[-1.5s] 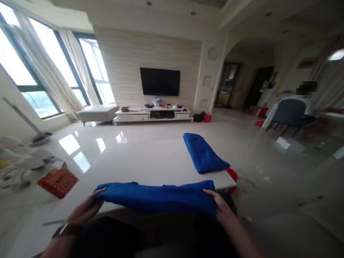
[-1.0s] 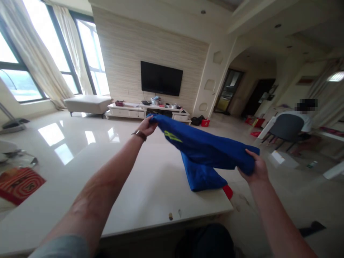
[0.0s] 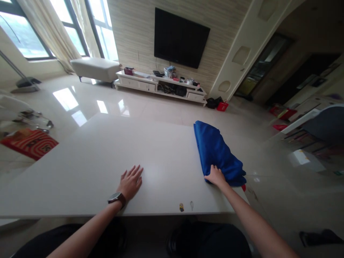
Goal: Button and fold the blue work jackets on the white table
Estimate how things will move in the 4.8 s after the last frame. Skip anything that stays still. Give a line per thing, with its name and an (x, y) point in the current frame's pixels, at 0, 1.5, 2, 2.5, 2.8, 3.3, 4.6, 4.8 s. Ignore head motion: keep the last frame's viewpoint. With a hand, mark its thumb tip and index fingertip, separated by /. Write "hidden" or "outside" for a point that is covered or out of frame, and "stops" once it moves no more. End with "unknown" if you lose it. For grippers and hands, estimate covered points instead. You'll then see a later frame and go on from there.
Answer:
blue work jacket with yellow stripes and logo: (216, 153) (157, 178) (121, 153) (88, 139) (82, 139) (76, 133) (167, 172) (166, 180)
folded plain blue work jacket: hidden (188, 200) (143, 172) (108, 157) (104, 157) (5, 174) stops
right hand: (206, 176)/(212, 166) (167, 212)/(169, 200) (127, 176)/(134, 171) (85, 162)/(97, 156) (77, 164)/(89, 153) (158, 205)/(157, 194) (168, 214)/(162, 207) (176, 214)/(170, 214)

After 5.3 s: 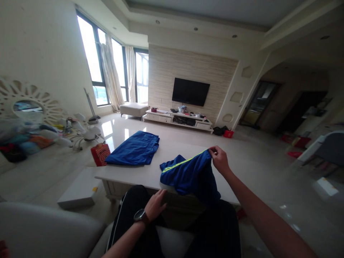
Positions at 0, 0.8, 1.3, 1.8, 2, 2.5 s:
blue work jacket with yellow stripes and logo: (193, 176) (193, 183) (185, 178) (186, 147) stops
left hand: (164, 204)/(168, 191) (167, 149)/(169, 151) (164, 135)/(165, 135) (168, 178)/(169, 172) (166, 175)/(167, 165) (173, 156)/(173, 151)
right hand: (208, 149)/(209, 150) (243, 155)/(246, 155) (221, 147)/(224, 151) (191, 182)/(189, 176) (192, 176)/(191, 172) (187, 149)/(188, 147)

